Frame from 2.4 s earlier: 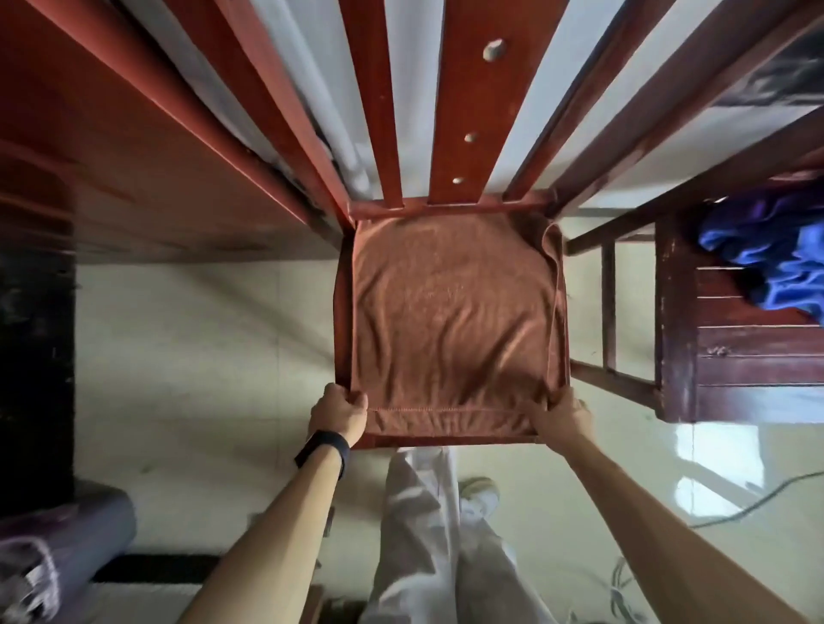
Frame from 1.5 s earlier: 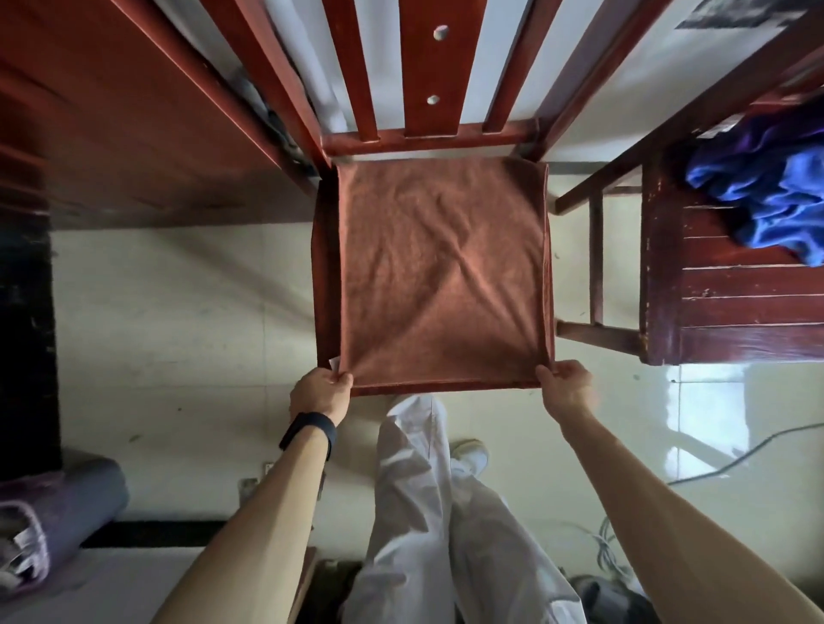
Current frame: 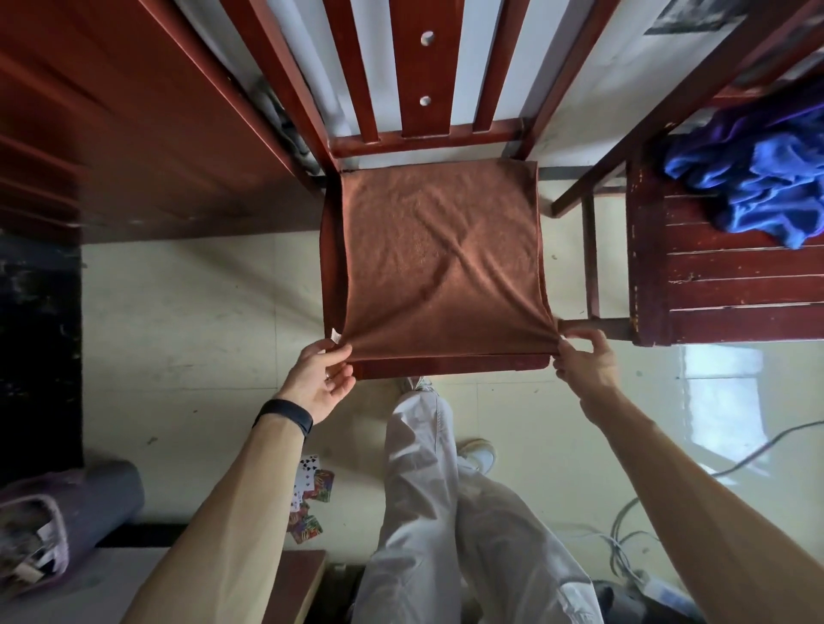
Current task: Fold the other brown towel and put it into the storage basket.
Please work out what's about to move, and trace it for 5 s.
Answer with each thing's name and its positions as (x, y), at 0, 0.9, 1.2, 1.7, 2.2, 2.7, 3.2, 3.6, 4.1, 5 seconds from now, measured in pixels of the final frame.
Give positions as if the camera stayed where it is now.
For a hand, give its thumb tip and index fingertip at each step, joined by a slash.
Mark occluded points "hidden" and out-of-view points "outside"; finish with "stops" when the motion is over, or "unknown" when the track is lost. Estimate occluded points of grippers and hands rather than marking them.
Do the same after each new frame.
brown towel: (442, 260) (650, 316) (675, 252) (487, 279) (425, 205) (418, 68) (427, 333) (426, 317) (428, 304) (428, 278)

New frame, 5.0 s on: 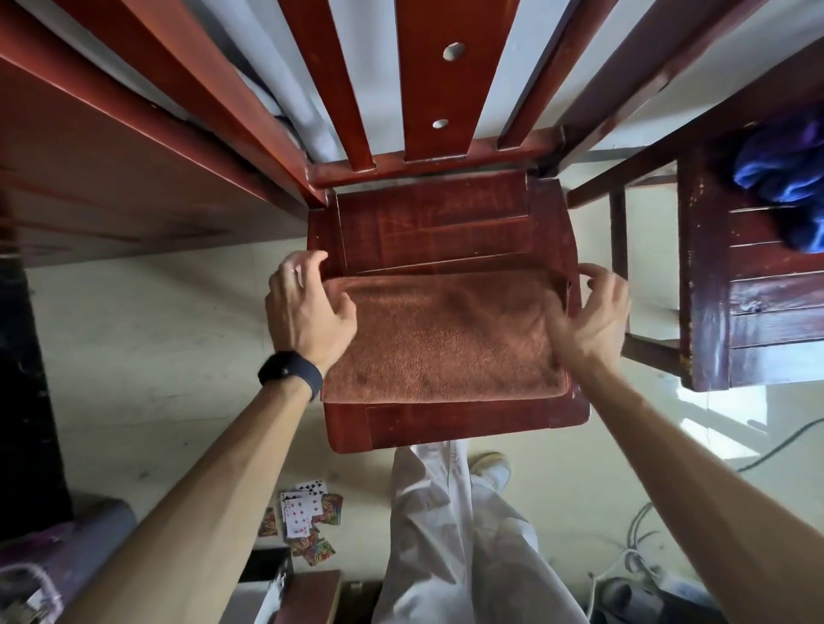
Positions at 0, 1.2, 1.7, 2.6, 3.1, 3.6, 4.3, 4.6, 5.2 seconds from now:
brown towel: (447, 337) (473, 320) (475, 339) (477, 353) (472, 331) (472, 329) (468, 326) (469, 328) (495, 349)
left hand: (341, 298)/(325, 260) (421, 413)/(395, 397) (419, 442)/(408, 443) (421, 339)/(413, 336) (412, 276)/(403, 287) (420, 273)/(396, 276) (430, 301)/(391, 252) (419, 319)/(390, 298) (447, 330)/(439, 319)
right hand: (550, 293)/(575, 272) (524, 424)/(542, 419) (536, 444)/(540, 448) (539, 339)/(539, 327) (528, 274)/(530, 284) (547, 273)/(555, 290) (511, 314)/(549, 283) (517, 328)/(538, 318) (542, 364)/(548, 348)

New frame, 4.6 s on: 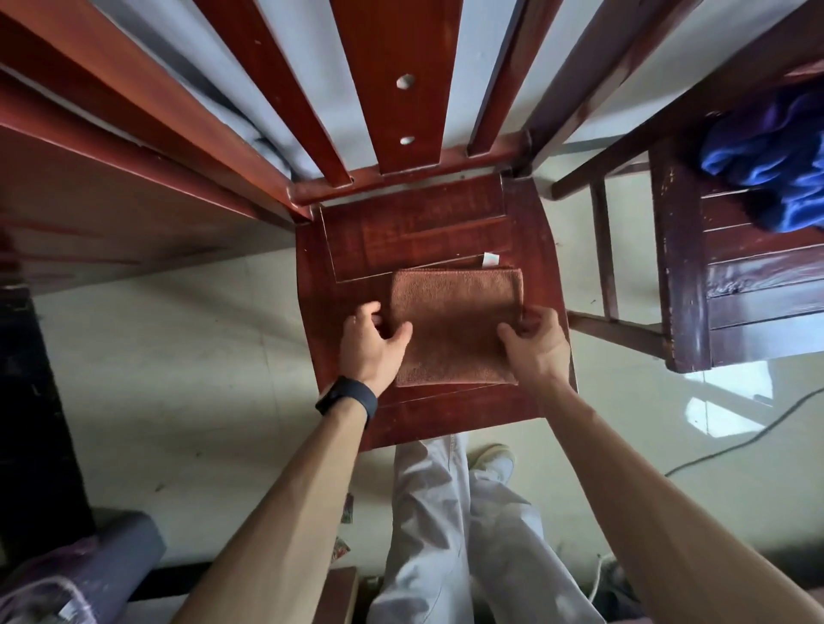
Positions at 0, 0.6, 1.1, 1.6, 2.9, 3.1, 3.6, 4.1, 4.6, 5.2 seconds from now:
brown towel: (456, 327) (480, 345) outside hidden hidden hidden hidden outside outside outside
left hand: (406, 321)/(379, 303) (432, 330)/(426, 320) (743, 474)/(719, 411) unknown
right hand: (502, 324)/(522, 312) (527, 356)/(532, 341) outside unknown

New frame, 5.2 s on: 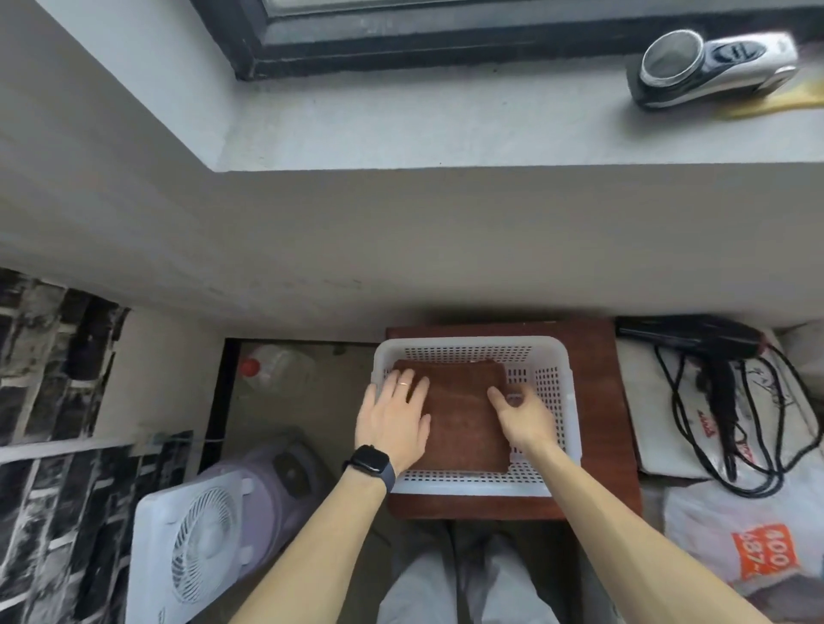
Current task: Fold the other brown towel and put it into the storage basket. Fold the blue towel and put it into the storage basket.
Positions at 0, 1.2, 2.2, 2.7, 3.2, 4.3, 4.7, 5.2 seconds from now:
brown towel: (456, 417) (439, 409) hidden hidden hidden hidden hidden hidden
left hand: (432, 410)/(424, 372) (426, 445)/(419, 364) outside unknown
right hand: (491, 383)/(503, 388) (442, 418)/(453, 372) outside unknown

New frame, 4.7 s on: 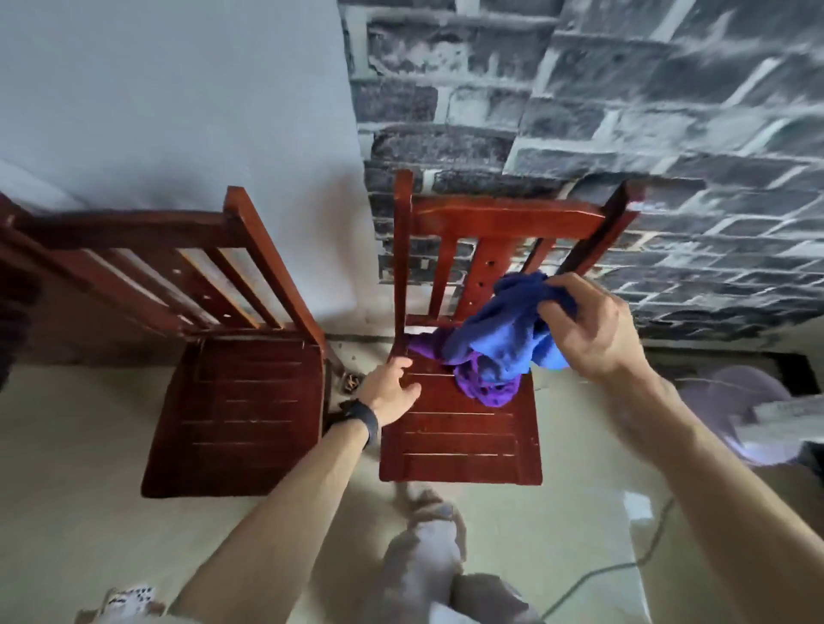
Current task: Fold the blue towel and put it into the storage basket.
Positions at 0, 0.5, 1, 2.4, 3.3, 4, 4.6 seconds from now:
blue towel: (509, 328) (430, 449) (296, 569) (178, 494) (149, 419) outside outside
left hand: (420, 387)/(411, 365) (440, 398)/(444, 346) (156, 417)/(188, 319) outside outside outside unknown
right hand: (552, 309)/(541, 297) (501, 399)/(481, 344) (275, 358)/(233, 335) (289, 353)/(320, 378) (400, 411)/(436, 415) outside (30, 355)/(64, 318)

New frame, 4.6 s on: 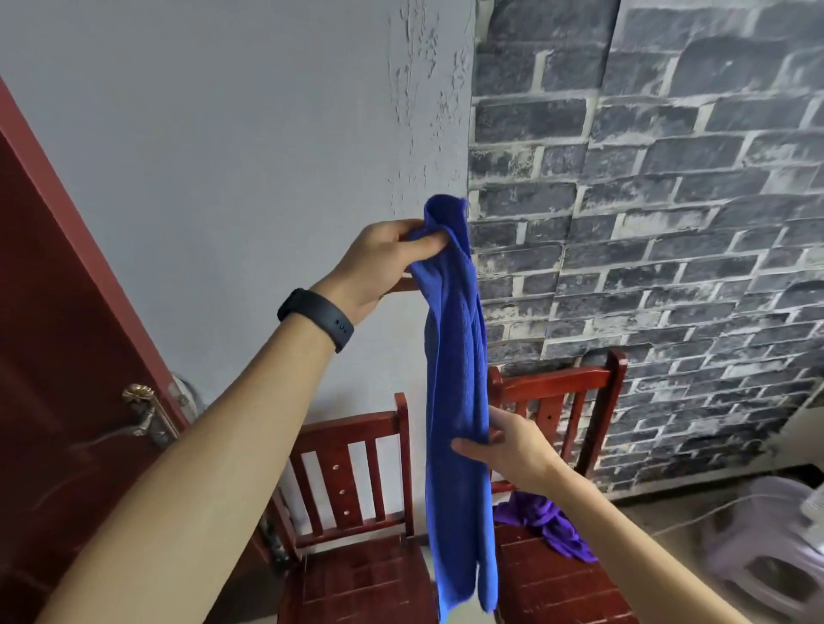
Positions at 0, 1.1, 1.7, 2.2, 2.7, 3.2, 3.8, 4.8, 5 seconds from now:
blue towel: (457, 405) (395, 525) (391, 506) (358, 536) (364, 564) outside outside (354, 612) (357, 612)
left hand: (441, 238)/(447, 242) (383, 451)/(378, 473) (320, 416)/(319, 436) (236, 500)/(238, 519) (242, 538)/(246, 518) outside outside outside outside
right hand: (453, 444)/(457, 429) (406, 461)/(409, 464) (460, 466)/(449, 473) (471, 464)/(469, 467) (466, 508)/(463, 479) (486, 550)/(477, 536) outside outside outside

